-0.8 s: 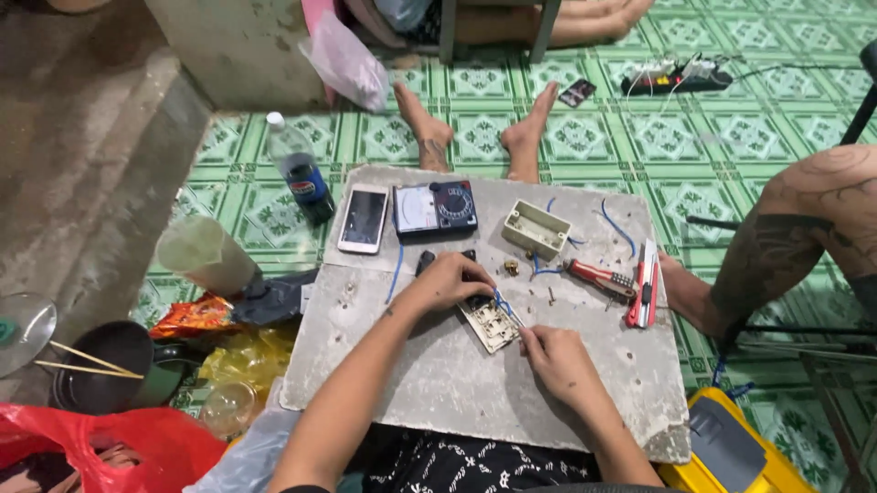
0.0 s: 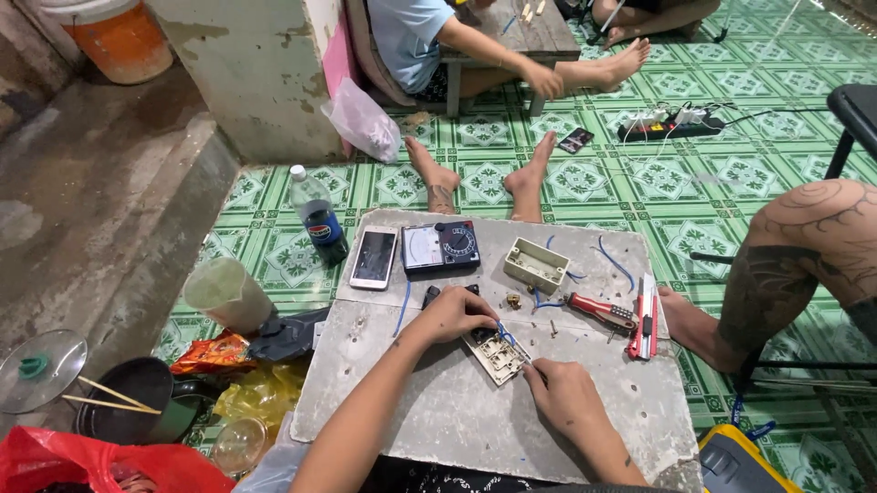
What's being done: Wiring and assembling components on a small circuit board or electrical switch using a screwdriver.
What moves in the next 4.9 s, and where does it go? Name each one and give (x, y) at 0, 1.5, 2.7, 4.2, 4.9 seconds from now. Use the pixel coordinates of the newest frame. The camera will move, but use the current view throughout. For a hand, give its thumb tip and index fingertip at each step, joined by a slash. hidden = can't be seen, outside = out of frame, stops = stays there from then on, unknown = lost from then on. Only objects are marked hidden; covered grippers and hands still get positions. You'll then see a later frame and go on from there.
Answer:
cream electrical switch plate: (496, 353) (499, 349) (496, 349) (499, 329) (500, 333)
short blue wire: (503, 333) (507, 329) (503, 333) (501, 311) (504, 293)
left hand: (490, 327)/(495, 320) (492, 324)/(497, 318) (492, 324)/(497, 318) (480, 317)/(483, 310) (492, 305)/(505, 279)
right hand: (529, 371)/(536, 382) (531, 364)/(534, 380) (528, 361)/(526, 385) (533, 307)/(531, 304) (522, 305)/(523, 296)

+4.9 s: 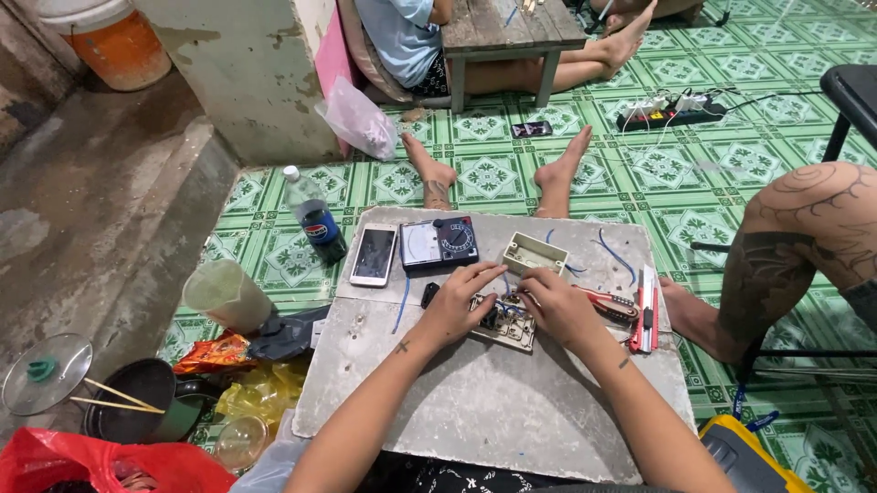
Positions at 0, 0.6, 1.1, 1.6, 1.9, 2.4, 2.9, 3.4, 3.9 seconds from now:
short blue wire: (506, 285) (504, 292) (503, 293) (499, 292) (499, 291) (488, 308) (488, 308) (489, 305) (492, 313)
left hand: (494, 296)/(506, 271) (492, 293)/(500, 284) (495, 294)/(503, 287) (493, 285)/(499, 282) (494, 292)/(499, 285) (473, 289)/(481, 289) (475, 302)/(481, 303) (475, 318)/(482, 314) (477, 320)/(484, 314)
right hand: (525, 296)/(525, 287) (520, 301)/(516, 295) (511, 303)/(509, 298) (503, 296)/(504, 295) (499, 293)/(502, 292) (497, 309)/(495, 301) (494, 324)/(490, 321) (487, 321)/(486, 321) (506, 314)/(503, 299)

